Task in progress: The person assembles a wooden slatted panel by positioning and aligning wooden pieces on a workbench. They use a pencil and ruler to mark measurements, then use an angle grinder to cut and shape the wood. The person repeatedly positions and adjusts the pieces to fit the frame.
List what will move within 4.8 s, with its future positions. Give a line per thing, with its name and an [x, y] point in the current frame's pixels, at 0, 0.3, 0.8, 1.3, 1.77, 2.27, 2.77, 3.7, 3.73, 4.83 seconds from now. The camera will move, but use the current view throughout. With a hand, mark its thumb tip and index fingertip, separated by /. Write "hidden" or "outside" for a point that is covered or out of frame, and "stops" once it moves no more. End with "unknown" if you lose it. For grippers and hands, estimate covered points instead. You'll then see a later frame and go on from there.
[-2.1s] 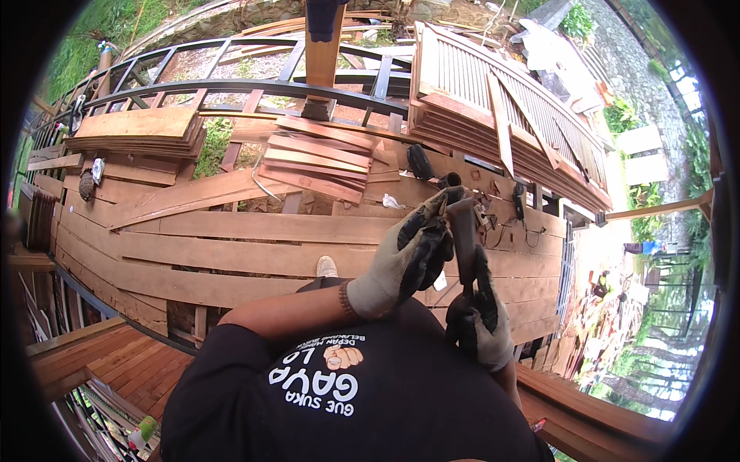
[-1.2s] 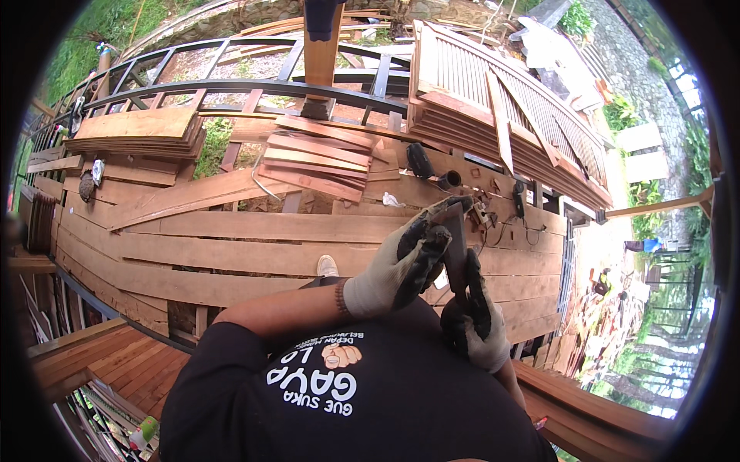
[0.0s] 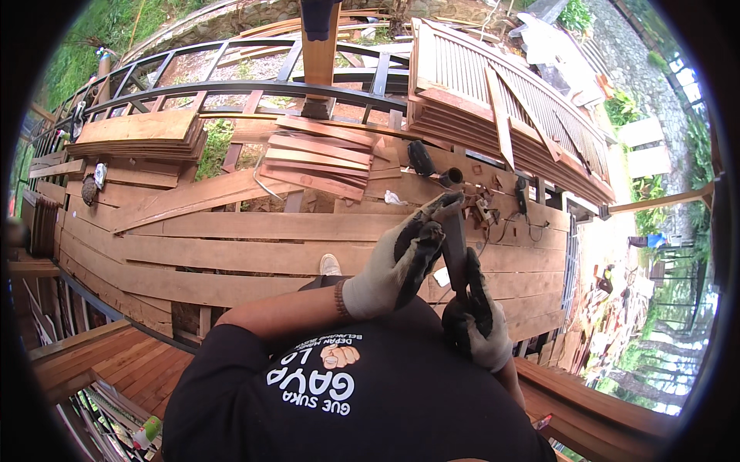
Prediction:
broad-bladed knife with dark handle: [457, 261] [458, 262] [469, 253] [461, 259] [458, 258] [459, 259] [457, 264] [462, 253] [462, 251] [463, 258]
left hand: [436, 232]/[452, 202] [431, 236]/[446, 213] [430, 227]/[453, 219] [437, 228]/[454, 201] [428, 229]/[439, 211] [426, 216]/[444, 201] [437, 244]/[443, 199] [435, 213]/[448, 225] [434, 213]/[449, 223] [442, 229]/[454, 232]
right hand: [466, 316]/[469, 272] [466, 311]/[470, 265] [462, 309]/[465, 269] [464, 313]/[461, 279] [453, 306]/[462, 267] [463, 311]/[459, 277] [460, 316]/[461, 281] [460, 301]/[464, 269] stops

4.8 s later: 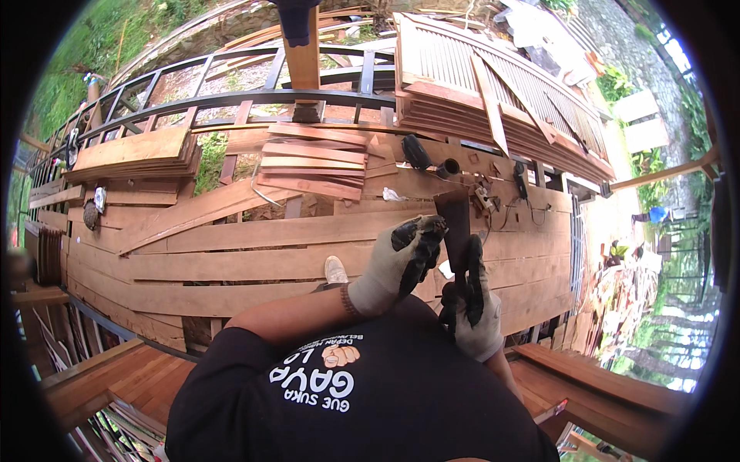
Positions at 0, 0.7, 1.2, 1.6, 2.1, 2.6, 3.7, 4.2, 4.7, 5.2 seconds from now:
broad-bladed knife with dark handle: [458, 249] [549, 309] [514, 327] [505, 308] [502, 304] [502, 306] [477, 402] [452, 452] hidden hidden
left hand: [431, 223]/[445, 224] [507, 218]/[510, 211] [554, 270]/[555, 278] [559, 270]/[561, 282] [543, 283]/[554, 270] [541, 278]/[547, 273] [540, 288]/[536, 295] [532, 297]/[521, 300] [522, 279]/[518, 283] [510, 233]/[508, 236]
right hand: [459, 297]/[465, 259] [527, 320]/[533, 311] [478, 352]/[504, 344] [463, 344]/[492, 332] [462, 344]/[490, 329] [461, 335]/[484, 329] [462, 408]/[470, 413] [438, 454]/[442, 459] [442, 456]/outside [480, 257]/[481, 244]

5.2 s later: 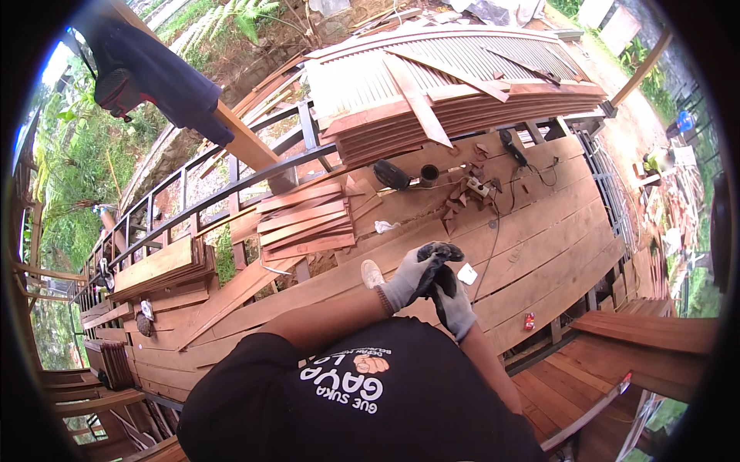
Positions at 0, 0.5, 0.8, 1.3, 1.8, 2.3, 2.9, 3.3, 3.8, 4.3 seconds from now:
dark green pencil: hidden [440, 215] [442, 154] [428, 139] [369, 117] [347, 116] [349, 111] hidden hidden hidden
reddish plank with one mitred end: [416, 102] [416, 102] [416, 102] [407, 93] [334, 87] [321, 108] [328, 108] [327, 105] [329, 112] [331, 113]
left hand: [444, 253]/[452, 252] [327, 182]/[335, 184] [342, 174]/[349, 180] [369, 140]/[371, 146] [336, 88]/[334, 96] [316, 94]/[308, 103] [323, 113]/[316, 113] [327, 122]/[317, 119] stops
right hand: [435, 282]/[435, 266] [428, 216]/[434, 217] [433, 160]/[457, 147] [420, 149]/[438, 132] [362, 120]/[360, 122] [347, 119]/[346, 109] [347, 116]/[345, 106] [318, 104]/[327, 81] stops

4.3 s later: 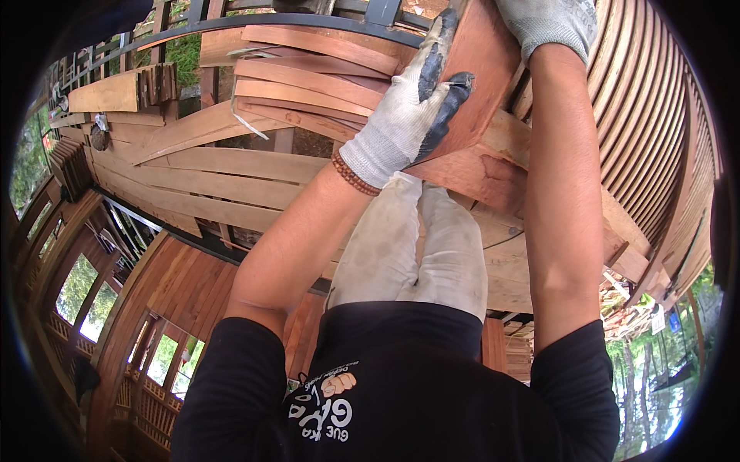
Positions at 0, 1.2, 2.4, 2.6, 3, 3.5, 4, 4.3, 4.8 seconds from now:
dark green pencil: hidden outside outside outside outside outside [435, 122] outside hidden
reddish plank with one mitred end: [493, 23] outside outside outside outside outside outside outside outside
left hand: [456, 92]/[450, 32] [482, 109]/[450, 40] [476, 113]/[451, 45] [477, 111]/[451, 40] [473, 117]/[443, 47] [456, 91]/[426, 24] [392, 138]/[434, 106] outside unknown
right hand: outside outside outside outside outside [535, 2]/outside [449, 142]/[445, 47] unknown

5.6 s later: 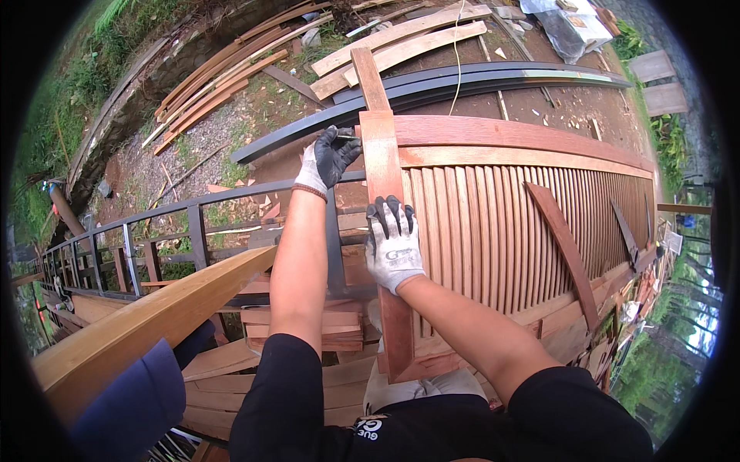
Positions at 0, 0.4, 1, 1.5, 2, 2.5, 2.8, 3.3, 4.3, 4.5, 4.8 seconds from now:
dark green pencil: [345, 137] [344, 141] [340, 135] [344, 129] [341, 125] [313, 161] [318, 226] [410, 344] [474, 425] [480, 432] [487, 440]
reddish plank with one mitred end: [388, 225] [385, 226] [379, 224] [389, 224] [388, 223] [390, 226] [387, 234] [393, 254] [363, 330] [436, 390] [499, 372]
left hand: [333, 127]/[344, 130] [333, 134]/[338, 133] [328, 134]/[333, 129] [327, 126]/[331, 124] [326, 121]/[331, 118] [298, 167]/[300, 163] [296, 232]/[301, 224] [407, 340]/[408, 329] [353, 371]/[389, 332] [409, 437]/[437, 387] [466, 414]/[474, 387]
right hand: [369, 242]/[373, 208] [362, 245]/[365, 211] [359, 243]/[358, 216] [368, 243]/[370, 209] [374, 240]/[376, 208] [372, 241]/[377, 205] [366, 237]/[374, 199] [423, 346]/[414, 329] [469, 416]/[466, 416] [472, 426]/[468, 426] [482, 445]/[485, 440]

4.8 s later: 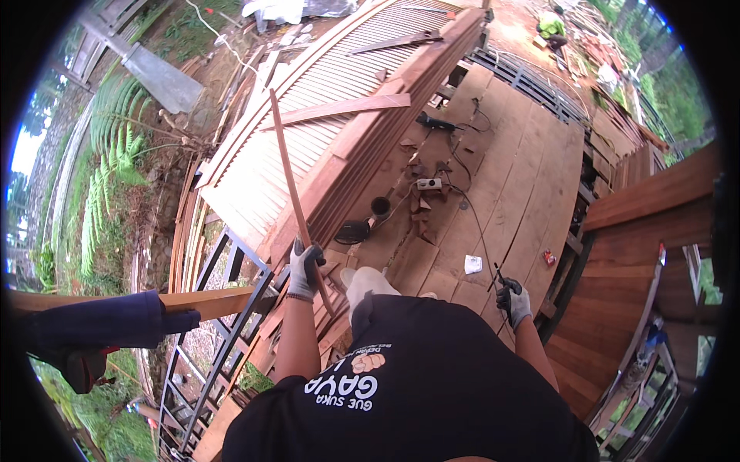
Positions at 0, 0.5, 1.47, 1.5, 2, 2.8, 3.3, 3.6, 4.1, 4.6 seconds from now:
dark green pencil: [501, 277] [520, 275] [404, 112] [400, 108] [382, 50] [413, 66] stops
reddish plank with one mitred end: [295, 202] [409, 147] [394, 164] [394, 165] [414, 161] [376, 123] [385, 99] [397, 108] [361, 133] [371, 120]
reddish plank with long pointed tip: [338, 110] [338, 110] [340, 118] [336, 116] [333, 87] [337, 82] stops
left hand: [317, 247]/[309, 227] [418, 198]/[392, 181] [449, 188]/[427, 206] [452, 189]/[431, 209] [474, 188]/[454, 208] [392, 164]/[364, 157] [375, 157]/[360, 144] [382, 160]/[375, 164] [323, 166]/[315, 170] [383, 106]/[370, 108]
right hand: [504, 288]/[502, 280] [519, 289]/[517, 281] [397, 118]/[400, 124] [395, 116]/[399, 122] [383, 58]/[386, 61] [419, 64]/[408, 59] [410, 63]/[396, 63] [412, 69]/[412, 72] [404, 94]/[405, 99] [448, 104]/[447, 103]

